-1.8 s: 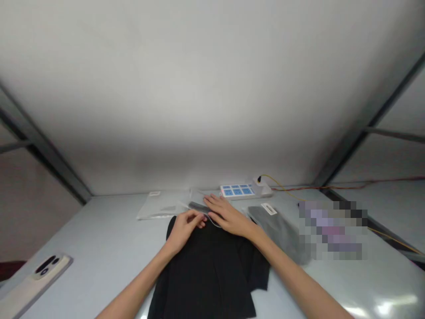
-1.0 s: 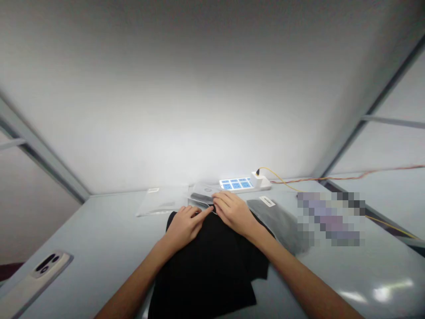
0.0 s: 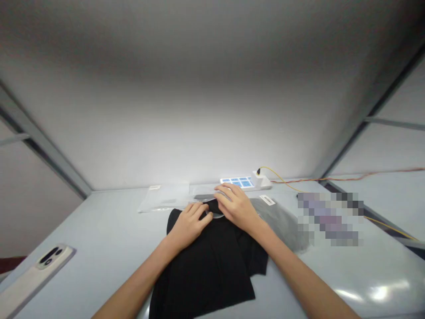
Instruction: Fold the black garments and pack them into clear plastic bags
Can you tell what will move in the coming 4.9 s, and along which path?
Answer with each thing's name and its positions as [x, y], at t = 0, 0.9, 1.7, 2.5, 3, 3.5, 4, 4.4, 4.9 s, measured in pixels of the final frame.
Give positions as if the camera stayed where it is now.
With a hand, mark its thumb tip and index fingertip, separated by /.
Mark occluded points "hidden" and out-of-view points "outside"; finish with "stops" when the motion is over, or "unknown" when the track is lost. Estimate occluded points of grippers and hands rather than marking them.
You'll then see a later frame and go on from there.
frosted clear plastic bag: [207, 192] [215, 196] [217, 202] [172, 189] [164, 196] stops
black shorts: [211, 205] [218, 213] [212, 217] [223, 243] [229, 242] [229, 245] [223, 225] [220, 223] [209, 226]
clear plastic bag with barcode label: [282, 222] [282, 222] [282, 222] [282, 222] [282, 222] [282, 222] [280, 218] [298, 227] [296, 223]
black shorts: [282, 224] [282, 224] [282, 224] [282, 224] [282, 224] [282, 224] [280, 220] [298, 230] [296, 226]
left hand: [207, 216]/[211, 215] [210, 218]/[216, 201] [200, 212]/[205, 205] [214, 258]/[222, 250] [217, 265]/[222, 241] [215, 274]/[222, 243] [208, 230]/[213, 211] [200, 230]/[210, 214] [214, 254]/[195, 205]
right hand: [220, 200]/[212, 198] [216, 193]/[214, 196] [231, 182]/[222, 191] [181, 171]/[181, 175] [173, 182]/[173, 180] [169, 199]/[164, 191] [263, 219]/[258, 205] [258, 213]/[256, 195] [215, 237]/[209, 210]

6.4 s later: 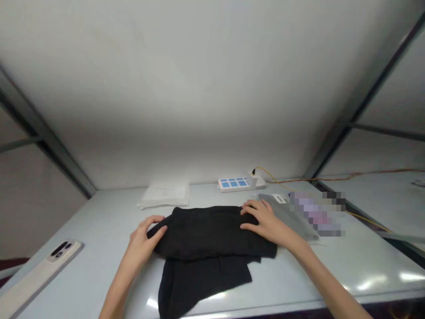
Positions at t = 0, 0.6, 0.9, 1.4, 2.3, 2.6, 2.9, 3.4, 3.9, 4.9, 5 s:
black shorts: [209, 232] [215, 260] [215, 261] [213, 251] [218, 245] [224, 253] stops
clear plastic bag with barcode label: [289, 215] [289, 215] [289, 215] [289, 215] [289, 215] [284, 212] [278, 208] [214, 209] [211, 215] [208, 219] [204, 220]
black shorts: [289, 217] [289, 217] [289, 217] [289, 217] [289, 217] [282, 214] [275, 215] [214, 215] [211, 226] [214, 232] [213, 238]
left hand: [166, 225]/[165, 222] [159, 250]/[155, 235] [169, 233]/[168, 238] [164, 211]/[164, 214] [198, 252]/[204, 230] [198, 252]/[205, 229] [198, 248]/[204, 226] [201, 206]/[206, 198] [204, 227]/[202, 214] [205, 240]/[202, 239] [200, 246]/[202, 248]
right hand: [240, 224]/[239, 216] [271, 284]/[260, 267] [241, 228]/[241, 221] [240, 200]/[237, 203] [235, 237]/[230, 215] [264, 213]/[268, 204] [287, 203]/[282, 199] [215, 196]/[209, 196] [216, 205]/[208, 201] [213, 208]/[215, 208] [213, 207]/[215, 208]

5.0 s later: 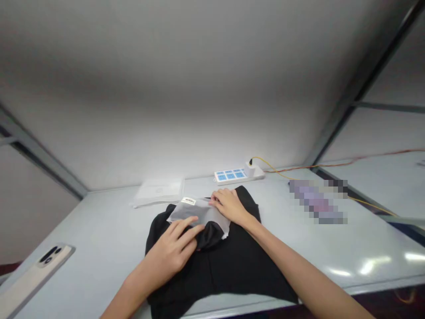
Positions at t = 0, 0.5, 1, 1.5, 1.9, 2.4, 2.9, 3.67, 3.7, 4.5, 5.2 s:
clear plastic bag with barcode label: [199, 214] [207, 217] [209, 199] [206, 194] [179, 187] [155, 191] stops
black shorts: [208, 233] [198, 261] [200, 264] [209, 263] [212, 256] [207, 249] [185, 235] [191, 225] [200, 221] [203, 231] [207, 207]
left hand: [195, 242]/[197, 243] [192, 303]/[207, 296] [177, 281]/[192, 274] [188, 287]/[221, 257] [198, 296]/[220, 267] [199, 274]/[216, 260] [172, 256]/[177, 223] [168, 251]/[172, 232] [171, 252]/[175, 232] [155, 223]/[158, 217] [148, 207]/[154, 204]
right hand: [210, 201]/[212, 201] [212, 195]/[215, 199] [222, 185]/[220, 186] [221, 180]/[220, 182] [187, 167]/[186, 170] [156, 207]/[148, 192] [202, 215]/[197, 201] [218, 226]/[211, 219] [227, 222]/[220, 214] [247, 207]/[244, 205] [263, 187]/[254, 176]

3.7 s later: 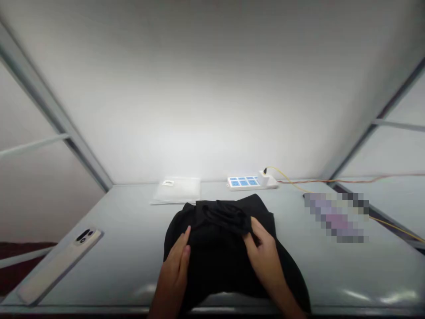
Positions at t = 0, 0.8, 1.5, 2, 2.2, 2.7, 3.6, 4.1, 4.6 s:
black shorts: [219, 222] [219, 230] [230, 207] [230, 260] [229, 255] [223, 242] [222, 244] [224, 247] [227, 250]
left hand: [188, 248]/[190, 230] [175, 219]/[177, 215] [174, 204]/[177, 202] [196, 239]/[195, 221] [193, 232]/[197, 225] [195, 207]/[192, 195] [227, 221]/[227, 203] [223, 221]/[225, 206] [224, 235]/[226, 213]
right hand: [242, 226]/[235, 219] [261, 215]/[257, 213] [279, 196]/[271, 186] [266, 233]/[258, 225] [261, 228]/[258, 225] [240, 196]/[238, 184] [226, 211]/[221, 202] [227, 213]/[221, 202] [231, 219]/[224, 203]

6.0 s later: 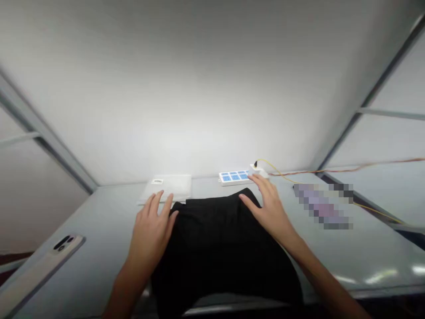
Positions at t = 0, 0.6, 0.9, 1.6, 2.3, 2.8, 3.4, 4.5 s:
clear plastic bag with barcode label: [168, 187] [168, 187] [168, 187] [168, 187] [168, 187] [168, 187] [168, 187] [185, 189]
black shorts: [214, 239] [226, 237] [229, 231] [201, 232] [193, 231] [197, 230] [198, 229] [182, 218]
left hand: [179, 209]/[175, 195] [216, 242]/[210, 213] [203, 247]/[201, 219] [195, 250]/[188, 225] [190, 251]/[189, 226] [183, 247]/[183, 224] [195, 261]/[206, 233] [165, 235]/[178, 211]
right hand: [242, 193]/[246, 175] [268, 233]/[246, 214] [273, 222]/[252, 207] [217, 218]/[204, 215] [194, 231]/[195, 208] [206, 217]/[214, 220] [220, 201]/[221, 200] [205, 189]/[202, 190]

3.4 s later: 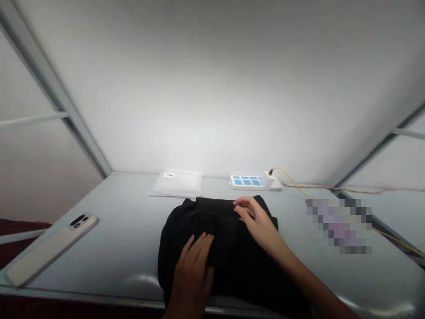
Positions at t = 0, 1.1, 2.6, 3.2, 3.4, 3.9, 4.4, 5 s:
clear plastic bag with barcode label: [177, 183] [198, 189] [207, 198] [212, 199] [212, 198] [215, 196] [214, 199] [217, 198]
black shorts: [207, 230] [194, 216] [215, 219] [219, 215] [216, 210] [218, 204] stops
left hand: [202, 261]/[215, 236] [176, 231]/[191, 210] [202, 220]/[211, 206] [202, 216]/[210, 201] [213, 217]/[222, 208] [216, 205]/[223, 204] [212, 223]/[222, 219] [202, 202]/[207, 199]
right hand: [234, 206]/[233, 205] [217, 191]/[214, 192] [232, 212]/[226, 210] [235, 217]/[230, 213] [237, 214]/[231, 212] [237, 215]/[232, 211] [237, 212]/[232, 211] [233, 214]/[227, 213]

